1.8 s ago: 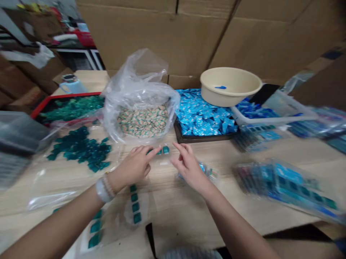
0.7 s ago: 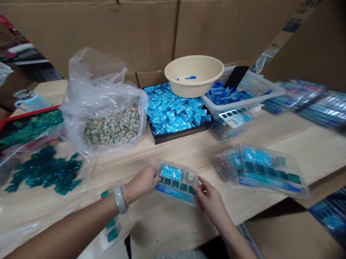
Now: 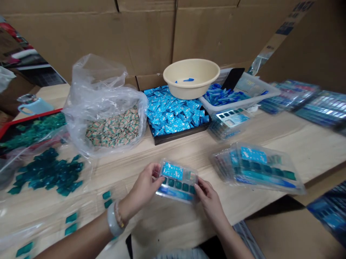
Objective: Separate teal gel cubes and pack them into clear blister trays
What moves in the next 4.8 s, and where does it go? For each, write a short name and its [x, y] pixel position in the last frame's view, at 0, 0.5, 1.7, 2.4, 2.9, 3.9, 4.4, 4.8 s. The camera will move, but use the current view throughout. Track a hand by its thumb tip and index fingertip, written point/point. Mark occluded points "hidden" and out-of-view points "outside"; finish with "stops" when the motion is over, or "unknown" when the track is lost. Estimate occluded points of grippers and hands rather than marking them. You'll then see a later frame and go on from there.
clear blister tray with five teal cubes: [178, 184] [175, 184] [167, 168] [164, 169] [182, 152] [267, 159] stops
clear blister tray with blue packet and pen: [177, 182] [177, 182] [170, 169] [167, 168] [183, 149] [263, 158] stops
small beige and green packets: hidden hidden hidden [190, 164] [257, 201] [325, 154] [244, 190] [190, 178]
left hand: [164, 177]/[163, 168] [163, 173]/[166, 169] [157, 168]/[161, 172] [155, 170]/[160, 171] [171, 153]/[175, 149] [272, 158]/[233, 128] [240, 193]/[244, 190] [186, 181]/[190, 179]
right hand: [195, 184]/[194, 177] [206, 177]/[202, 171] [189, 159]/[185, 151] [192, 167]/[192, 162] [270, 204]/[272, 197] [335, 156]/[337, 158] [246, 198]/[247, 192] [196, 182]/[192, 176]

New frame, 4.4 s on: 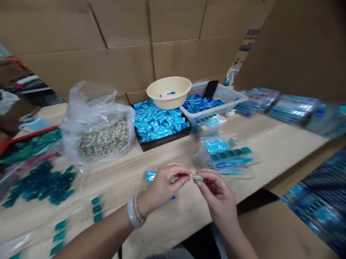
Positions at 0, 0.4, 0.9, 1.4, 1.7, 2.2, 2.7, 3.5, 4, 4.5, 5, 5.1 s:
small beige and green packets: [195, 176] [162, 174] [166, 168] [167, 175] [166, 173] [167, 173] [175, 168] [170, 173] [169, 177] [170, 178] hidden hidden
left hand: [190, 178]/[195, 176] [157, 176]/[161, 175] [164, 169]/[167, 166] [164, 179]/[167, 175] [162, 176]/[164, 178] [165, 175]/[166, 176] [167, 172]/[165, 172] [167, 177]/[169, 170] [166, 186]/[167, 175] [166, 186]/[169, 181] [126, 151]/[132, 149] [101, 139]/[113, 140]
right hand: [198, 183]/[197, 178] [166, 177]/[164, 173] [168, 171]/[168, 168] [168, 175]/[167, 175] [169, 171]/[169, 170] [166, 172]/[169, 172] [173, 168]/[176, 167] [171, 172]/[174, 172] [172, 175]/[171, 177] [173, 178]/[171, 181] [129, 142]/[132, 145] [102, 133]/[102, 135]

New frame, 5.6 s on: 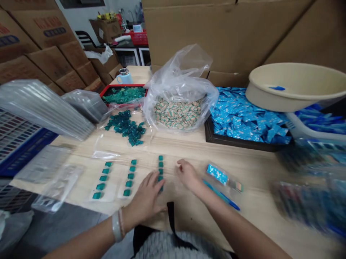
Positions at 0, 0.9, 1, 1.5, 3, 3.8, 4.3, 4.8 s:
clear blister tray with five teal cubes: [161, 173] [222, 186] [222, 188] [225, 190] outside outside stops
clear blister tray with blue packet and pen: [222, 185] [222, 185] [223, 186] [224, 187] outside outside stops
small beige and green packets: hidden hidden hidden hidden [275, 198] [255, 186] [241, 172] [243, 171]
left hand: [166, 199]/[166, 180] [217, 177]/[215, 173] [215, 177]/[215, 173] [223, 178]/[216, 166] outside [258, 189]/[257, 185] [246, 173]/[238, 171] [249, 174]/[244, 172]
right hand: [178, 166]/[175, 163] [253, 187]/[247, 182] [254, 187]/[246, 181] [256, 191]/[250, 185] [286, 198]/[277, 197] [261, 188]/[255, 184] [253, 174]/[254, 177] [248, 172]/[245, 172]

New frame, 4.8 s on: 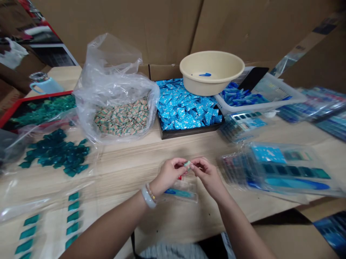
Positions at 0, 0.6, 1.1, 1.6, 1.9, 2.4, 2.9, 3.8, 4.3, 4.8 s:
clear blister tray with five teal cubes: [73, 217] [73, 217] [73, 217] [73, 217] [73, 217] [69, 224] [65, 230] [175, 186] stops
clear blister tray with red packet and pen: [181, 185] [181, 185] [181, 185] [181, 185] [181, 185] [181, 185] [181, 185] [181, 185] [176, 180] [177, 182]
small beige and green packets: [188, 165] [190, 164] [194, 168] [190, 174] [190, 176] hidden hidden hidden hidden hidden
left hand: [191, 167]/[190, 164] [190, 164]/[191, 162] [186, 175]/[189, 166] [185, 186]/[190, 178] [186, 188]/[192, 176] [125, 113]/[147, 119] outside/[69, 255] [169, 198]/[165, 185] [164, 186]/[158, 166] [163, 184]/[162, 167]
right hand: [190, 166]/[189, 166] [192, 165]/[189, 163] [195, 168]/[195, 168] [196, 174]/[194, 177] [195, 177]/[193, 182] [130, 111]/[126, 106] [96, 224]/[90, 215] [199, 194]/[196, 191] [195, 186]/[195, 180] [194, 187]/[192, 178]

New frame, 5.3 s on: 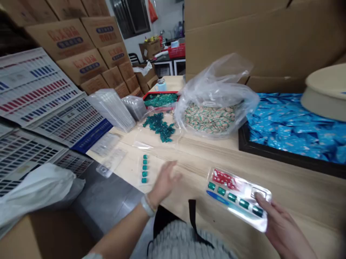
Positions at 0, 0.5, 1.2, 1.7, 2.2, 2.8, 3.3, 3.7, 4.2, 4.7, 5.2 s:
clear blister tray with five teal cubes: [232, 197] [255, 199] [268, 199] [272, 203] outside hidden hidden hidden outside outside hidden
clear blister tray with red packet and pen: [236, 196] [256, 197] [270, 198] [274, 203] outside hidden hidden hidden outside outside hidden
clear blister tray with five teal cubes: [145, 168] [166, 181] [218, 149] [217, 157] [212, 155] stops
left hand: [181, 176]/[178, 163] [160, 198]/[174, 196] [230, 168]/[239, 159] [242, 186]/[239, 172] outside unknown
right hand: [258, 198]/[255, 193] [285, 202]/[280, 201] [322, 210]/[312, 206] [331, 217]/[316, 208] unknown

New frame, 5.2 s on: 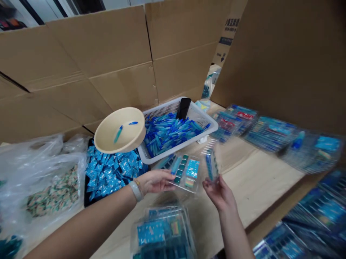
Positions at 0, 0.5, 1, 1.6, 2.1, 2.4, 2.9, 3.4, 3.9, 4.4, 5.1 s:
clear blister tray with five teal cubes: [212, 163] [208, 168] [213, 205] [222, 236] [189, 224] [215, 192] [237, 215] [237, 230] [230, 221] [211, 212] [211, 212]
clear blister tray with red packet and pen: [212, 162] [209, 166] [213, 198] [219, 225] [186, 216] [215, 187] [236, 210] [236, 224] [229, 217] [211, 209] [211, 209]
filled blister pack with blue packet, cubes and pen: [185, 173] [221, 172] [211, 206] [219, 235] [186, 225] [165, 214] [112, 231] outside outside outside outside
stack of filled blister packs: [163, 235] [163, 235] [163, 235] [163, 235] [163, 235] [163, 235] [163, 235] [163, 235] [163, 235] [163, 235] outside
left hand: [178, 179]/[177, 174] [207, 183]/[203, 170] [172, 201]/[180, 186] [209, 235]/[199, 204] unknown
right hand: [218, 174]/[218, 174] [232, 193]/[231, 192] [262, 241]/[264, 233] outside [227, 231]/[222, 224] [244, 207]/[240, 198] [267, 228]/[264, 222] [266, 240]/[264, 232] [255, 230]/[253, 222] [203, 238]/[205, 210] unknown

